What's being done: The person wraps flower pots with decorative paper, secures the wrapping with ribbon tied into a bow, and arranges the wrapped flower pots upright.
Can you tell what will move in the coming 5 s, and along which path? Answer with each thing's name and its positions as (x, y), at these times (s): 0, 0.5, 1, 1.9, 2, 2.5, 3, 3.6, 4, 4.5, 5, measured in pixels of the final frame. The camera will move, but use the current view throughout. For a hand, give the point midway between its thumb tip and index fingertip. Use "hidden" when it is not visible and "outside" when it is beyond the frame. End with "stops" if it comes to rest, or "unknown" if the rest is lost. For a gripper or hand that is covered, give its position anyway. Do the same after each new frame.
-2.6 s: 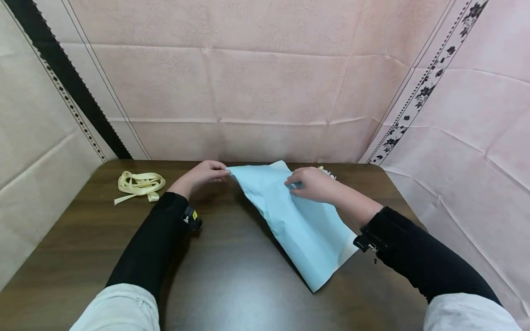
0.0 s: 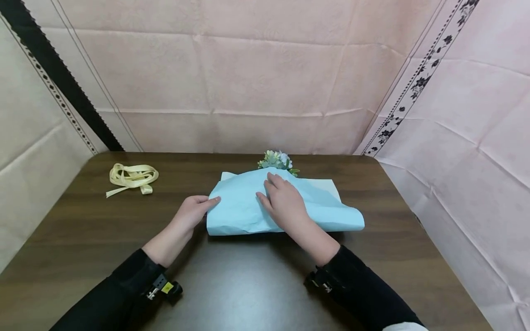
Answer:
light blue wrapping paper: (265, 204) (262, 201) (261, 201) (260, 201) (259, 201) (260, 201) (261, 202) (270, 200) (277, 201) (284, 201) (289, 205)
left hand: (218, 203) (222, 204) (222, 218) (221, 208) (216, 206) (221, 198) (239, 206) (256, 206) (274, 209) (275, 195) (292, 198)
right hand: (259, 190) (258, 190) (259, 190) (260, 195) (261, 196) (262, 194) (262, 194) (269, 191) (274, 184) (279, 176) (280, 176)

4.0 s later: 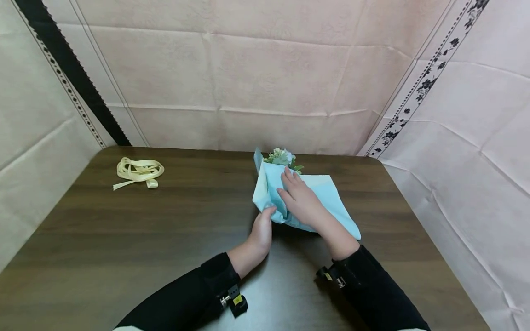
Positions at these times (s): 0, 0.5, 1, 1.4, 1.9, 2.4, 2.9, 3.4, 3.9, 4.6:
light blue wrapping paper: (280, 199) (287, 198) (291, 202) (297, 199) (297, 198) (298, 197) (299, 196) (302, 199) (305, 200) (297, 198)
left hand: (277, 207) (278, 192) (294, 195) (301, 199) (302, 202) (293, 187) stops
right hand: (278, 182) (282, 174) (284, 174) (292, 175) (302, 195) (306, 199) (310, 203) (312, 203) (328, 199) (302, 198)

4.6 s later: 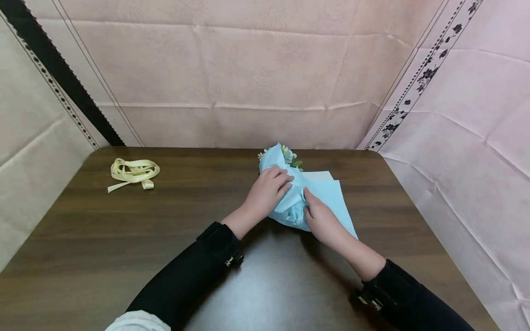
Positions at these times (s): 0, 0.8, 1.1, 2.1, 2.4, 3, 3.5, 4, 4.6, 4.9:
light blue wrapping paper: (296, 196) (292, 193) (288, 194) (290, 196) (291, 196) (290, 195) (290, 194) (291, 194) (286, 192) (285, 190)
small pot of artificial flowers: (288, 155) (279, 158) stops
right hand: (302, 196) (289, 199) (285, 203) (328, 212) (329, 217) (328, 209) (327, 202) (331, 195) (313, 186) (304, 185)

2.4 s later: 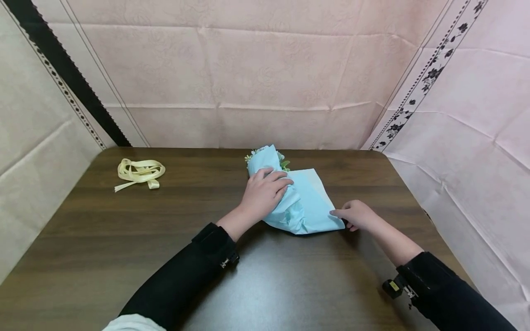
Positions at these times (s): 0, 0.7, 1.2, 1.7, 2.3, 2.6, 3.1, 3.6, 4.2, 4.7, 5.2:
light blue wrapping paper: (295, 196) (294, 195) (294, 194) (295, 194) (290, 192) (289, 190) (283, 190) (279, 184) (279, 185) (277, 186) (274, 187)
small pot of artificial flowers: (280, 158) (280, 158) (280, 158) (279, 158) (281, 158) (282, 158) (280, 156) (246, 161) (245, 159) (245, 158) (263, 151)
right hand: (333, 217) (332, 209) (331, 202) (335, 195) (317, 186) (308, 185) (292, 186) (282, 192) (277, 200) (275, 208) (271, 214)

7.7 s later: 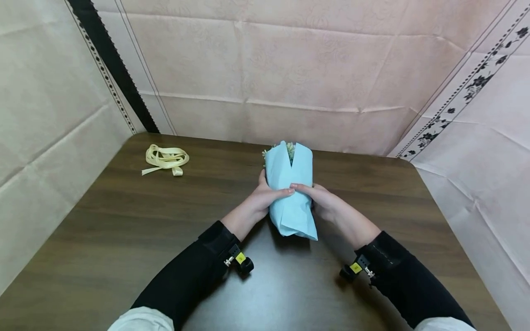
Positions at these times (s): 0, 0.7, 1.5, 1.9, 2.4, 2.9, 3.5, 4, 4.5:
pale yellow ribbon: (166, 158) (166, 158) (166, 158) (167, 158) (169, 159) (170, 155) (203, 158) (198, 159) (196, 160)
left hand: (276, 178) (269, 179) (167, 174) (149, 173) (151, 173) (156, 127) (203, 120) (239, 167) (259, 183)

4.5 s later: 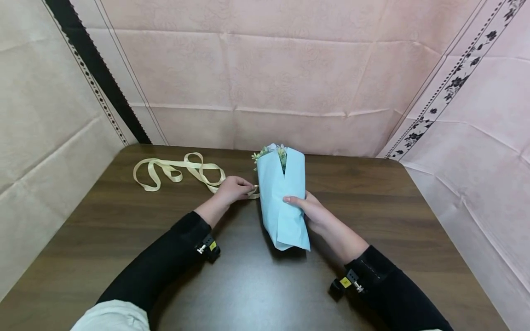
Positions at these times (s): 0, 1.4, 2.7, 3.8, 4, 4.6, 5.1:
small pot of artificial flowers: (277, 153) (269, 146) (275, 148) stops
pale yellow ribbon: (188, 167) (191, 166) (193, 165) (222, 172) (234, 174) (238, 175) (239, 175)
left hand: (252, 189) (261, 192) (266, 185) stops
right hand: (283, 194) (281, 193) (282, 188) (334, 188) (349, 184) (337, 180) (291, 206)

